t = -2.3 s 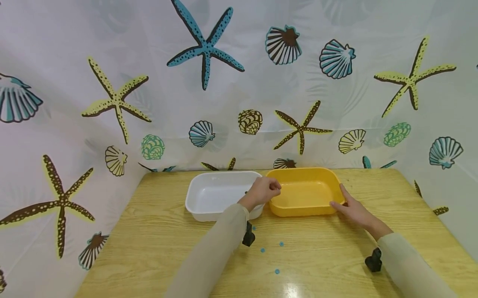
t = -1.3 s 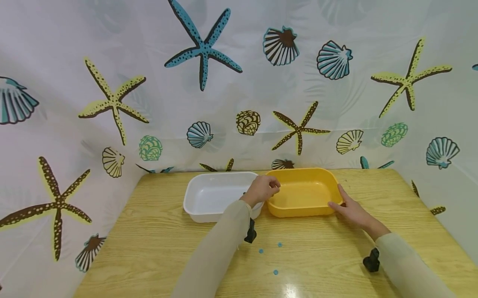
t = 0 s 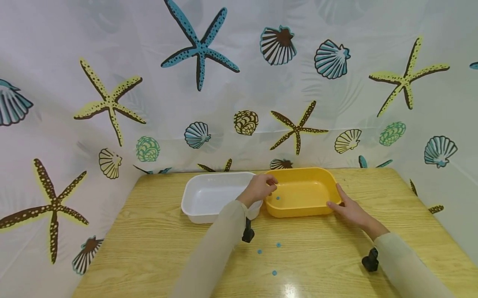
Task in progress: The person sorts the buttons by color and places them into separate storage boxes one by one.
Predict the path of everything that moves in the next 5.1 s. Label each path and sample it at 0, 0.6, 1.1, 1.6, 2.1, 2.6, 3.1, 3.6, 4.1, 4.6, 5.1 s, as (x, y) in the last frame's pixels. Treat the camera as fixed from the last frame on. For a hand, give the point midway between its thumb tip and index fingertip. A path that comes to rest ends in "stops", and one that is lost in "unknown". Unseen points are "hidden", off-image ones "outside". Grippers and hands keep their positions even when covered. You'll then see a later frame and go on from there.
left hand: (261, 181) (254, 195) (248, 215) (244, 223) (239, 226) (238, 224) (238, 227) (237, 227) (237, 228) (244, 221) (252, 212)

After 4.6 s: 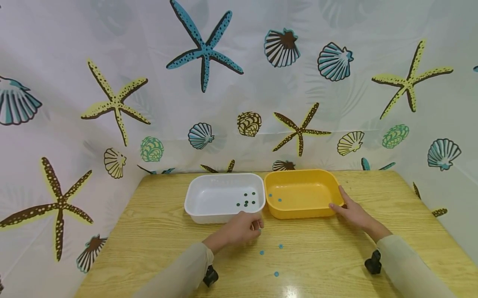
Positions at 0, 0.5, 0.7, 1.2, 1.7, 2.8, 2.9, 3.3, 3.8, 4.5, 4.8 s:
left hand: (247, 222) (255, 212) (258, 207) (265, 197) (270, 193) (271, 185) (271, 184) (271, 183) (273, 180) (267, 189) (263, 201)

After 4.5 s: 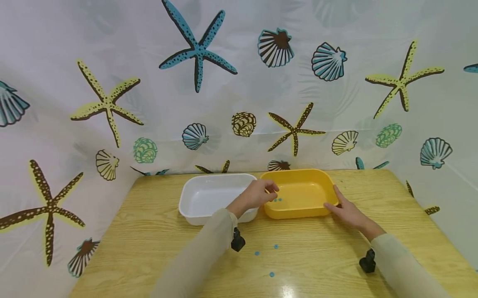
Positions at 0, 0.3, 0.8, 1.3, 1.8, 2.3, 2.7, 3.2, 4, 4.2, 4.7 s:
left hand: (262, 189) (258, 202) (252, 220) (247, 236) (243, 243) (244, 244) (244, 244) (244, 243) (242, 242) (244, 238) (254, 225)

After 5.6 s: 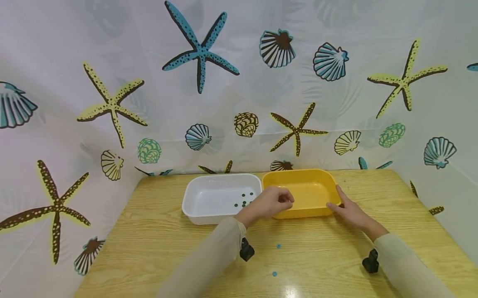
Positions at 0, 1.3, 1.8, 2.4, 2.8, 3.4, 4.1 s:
left hand: (275, 198) (276, 192) (276, 190) (277, 187) (275, 185) (269, 202) (264, 250)

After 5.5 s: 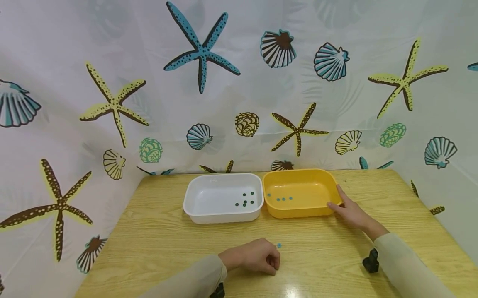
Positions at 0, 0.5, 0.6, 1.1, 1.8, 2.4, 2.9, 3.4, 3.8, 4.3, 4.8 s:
left hand: (260, 259) (255, 255) (253, 253) (246, 243) (248, 227) (253, 212) (259, 194) (261, 184) (263, 182) (263, 180) (261, 178)

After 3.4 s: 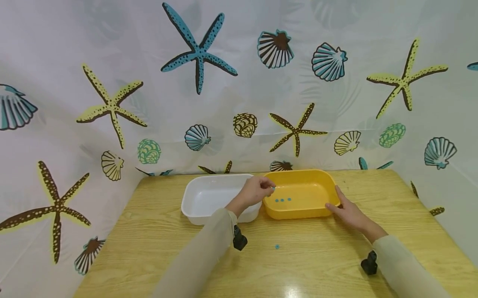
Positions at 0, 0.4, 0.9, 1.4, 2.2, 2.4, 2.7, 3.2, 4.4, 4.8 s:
left hand: (259, 184) (261, 183) (261, 180) (260, 179) (259, 179) (258, 184) (256, 195) (259, 219) (262, 239) (260, 238)

